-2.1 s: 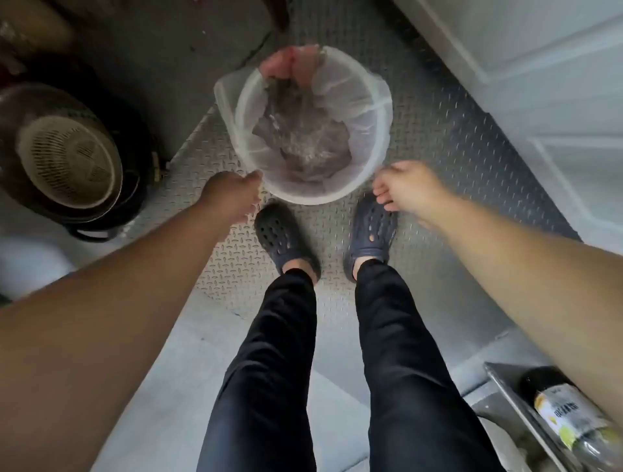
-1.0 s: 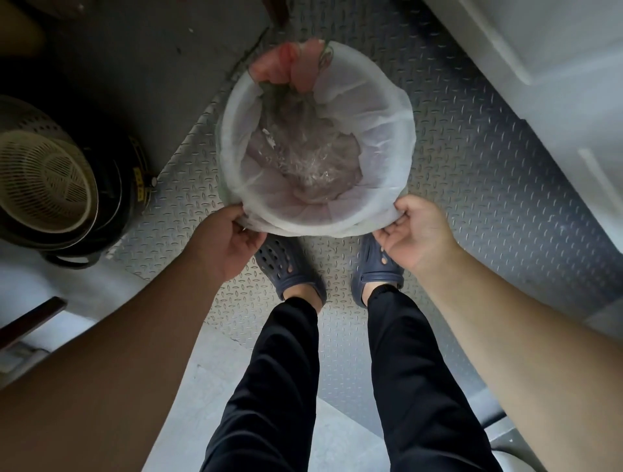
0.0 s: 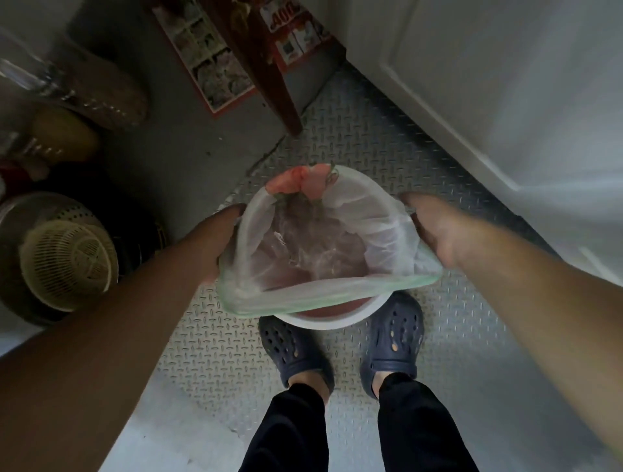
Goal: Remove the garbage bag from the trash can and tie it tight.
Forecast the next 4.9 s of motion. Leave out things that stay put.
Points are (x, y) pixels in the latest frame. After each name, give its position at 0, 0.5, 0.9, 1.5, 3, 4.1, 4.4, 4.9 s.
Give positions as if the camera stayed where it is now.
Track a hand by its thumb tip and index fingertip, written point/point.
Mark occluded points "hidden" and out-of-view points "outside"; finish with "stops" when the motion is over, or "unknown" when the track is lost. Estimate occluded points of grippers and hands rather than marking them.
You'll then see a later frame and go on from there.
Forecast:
white plastic garbage bag with watermelon print: (323, 243) (321, 232) (318, 227) (320, 259) (322, 239) (302, 250) (312, 250) (303, 254)
left hand: (251, 209)/(263, 231) (238, 180)/(239, 197) (199, 167)/(204, 182) (219, 277)/(211, 270) (318, 358)/(316, 337) (268, 212)/(282, 222) (281, 197)/(287, 198) (284, 156)/(278, 170)
right hand: (394, 198)/(385, 222) (385, 179)/(389, 188) (417, 160)/(415, 176) (441, 242)/(441, 238) (367, 261)/(358, 222) (298, 194)/(314, 193) (296, 185)/(295, 202) (270, 244)/(269, 231)

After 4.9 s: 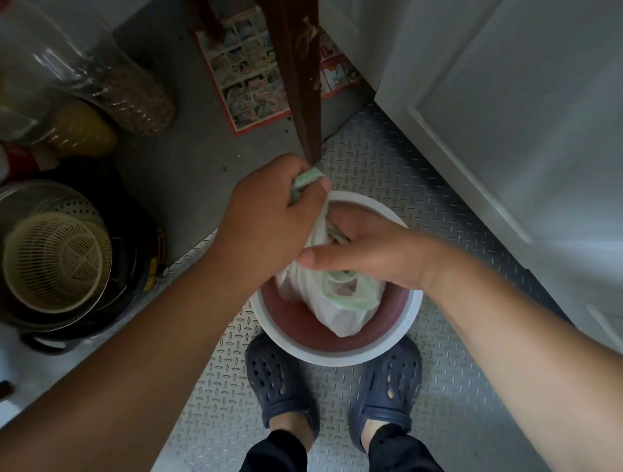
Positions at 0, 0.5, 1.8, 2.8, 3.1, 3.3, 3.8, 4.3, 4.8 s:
left hand: (323, 174)/(312, 189) (342, 185)/(319, 168) (323, 243)/(333, 245) (298, 219)/(300, 245) (260, 235)/(254, 257) (242, 243)/(240, 266) (317, 257)/(326, 260) (274, 353)/(282, 377) unknown
right hand: (297, 262)/(293, 249) (321, 204)/(310, 223) (322, 254)/(334, 224) (342, 251)/(366, 257) (383, 281)/(411, 306) (393, 287)/(422, 310) (330, 286)/(328, 242) (353, 281)/(338, 263) unknown

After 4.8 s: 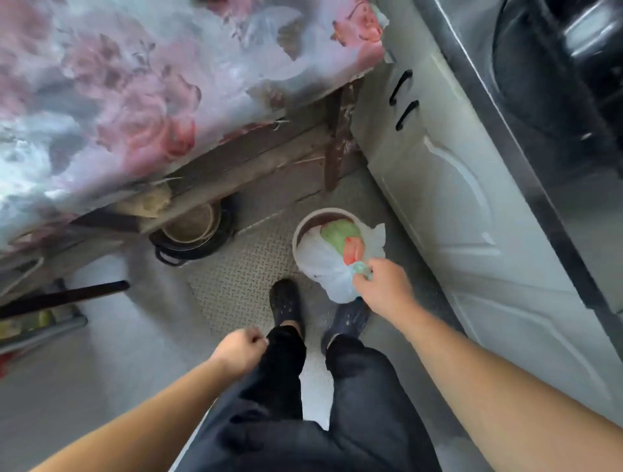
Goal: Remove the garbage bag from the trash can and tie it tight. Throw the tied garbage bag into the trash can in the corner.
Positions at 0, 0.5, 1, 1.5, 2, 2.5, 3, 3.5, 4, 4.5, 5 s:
white plastic garbage bag with watermelon print: (338, 257) (413, 327) (387, 297) (330, 349) outside outside outside outside outside outside outside
left hand: (261, 342)/(260, 354) (160, 442)/(161, 454) outside outside outside outside outside outside outside outside outside
right hand: (362, 277)/(370, 286) (451, 339)/(439, 332) (454, 320)/(450, 335) (327, 393)/(326, 418) outside outside outside outside outside outside outside

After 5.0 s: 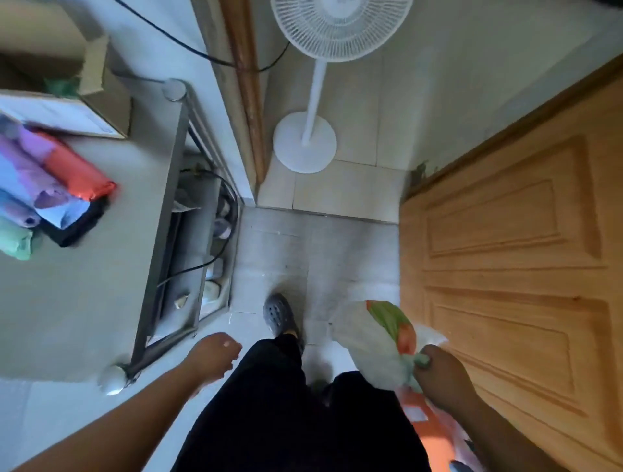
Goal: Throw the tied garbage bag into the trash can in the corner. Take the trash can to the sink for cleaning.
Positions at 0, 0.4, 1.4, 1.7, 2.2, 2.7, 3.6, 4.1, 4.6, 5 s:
white plastic garbage bag with watermelon print: (382, 343) (325, 256) (263, 221) (264, 221) (267, 221) (267, 221) (267, 221) hidden hidden hidden
left hand: (236, 348)/(234, 358) (262, 317)/(266, 324) (260, 284)/(260, 289) (263, 291)/(264, 295) (270, 316)/(272, 320) (256, 374)/(262, 387) outside outside outside outside
right hand: (421, 372)/(424, 375) (335, 258)/(330, 255) (276, 226)/(274, 222) (279, 228)/(274, 215) (290, 241)/(291, 239) (343, 293)/(352, 290) (221, 402)/(224, 408) outside outside outside

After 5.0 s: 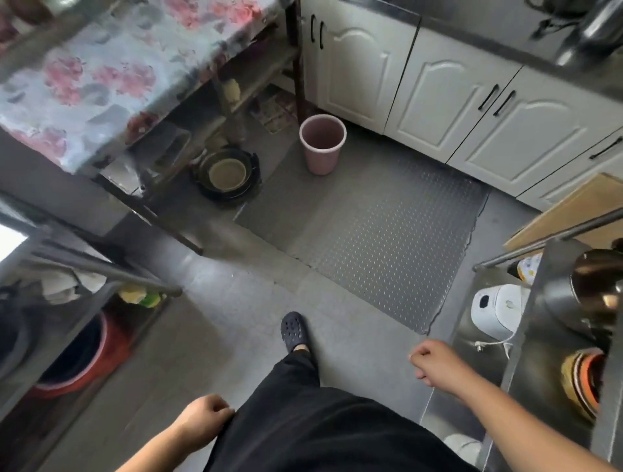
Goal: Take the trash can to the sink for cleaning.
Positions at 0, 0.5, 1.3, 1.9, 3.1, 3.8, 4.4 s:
pink trash can with white rim: (322, 143) (322, 143) (322, 143) (322, 143) (337, 111) (340, 82) (296, 145)
left hand: (230, 412)/(226, 423) (249, 205)/(244, 214) (278, 131)/(278, 134) (300, 134)/(300, 138) (307, 146)/(309, 148) (333, 118)/(334, 117) (363, 225)/(370, 221)
right hand: (415, 363)/(416, 369) (409, 289)/(414, 295) (388, 90)/(386, 93) (340, 133)/(342, 135) (355, 108)/(356, 109) (357, 51)/(356, 56) (310, 99)/(310, 109)

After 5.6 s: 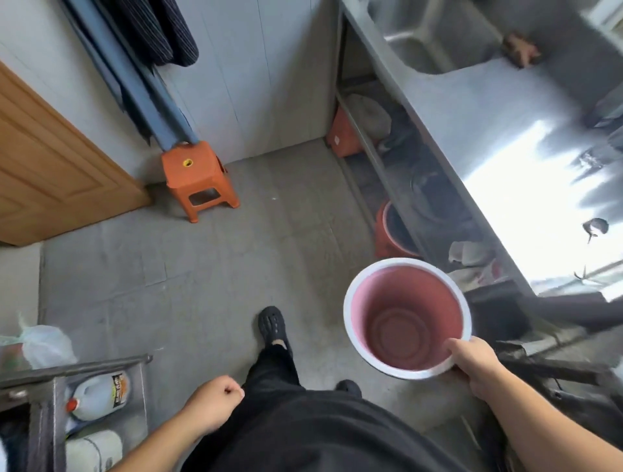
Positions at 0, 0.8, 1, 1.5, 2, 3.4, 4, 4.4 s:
pink trash can with white rim: (407, 318) (360, 219) (353, 171) (326, 86) (373, 5) (434, 11) (431, 21) (431, 16)
left hand: (239, 395)/(239, 404) (209, 194)/(206, 201) (208, 167)/(205, 162) (237, 96)/(232, 94) (255, 51)/(248, 44) (338, 29)/(336, 38) outside outside
right hand: (449, 353)/(441, 352) (377, 232)/(373, 232) (372, 179)/(367, 176) (344, 77)/(343, 88) outside (441, 14)/(441, 16) (438, 25)/(434, 29) (439, 22)/(437, 24)

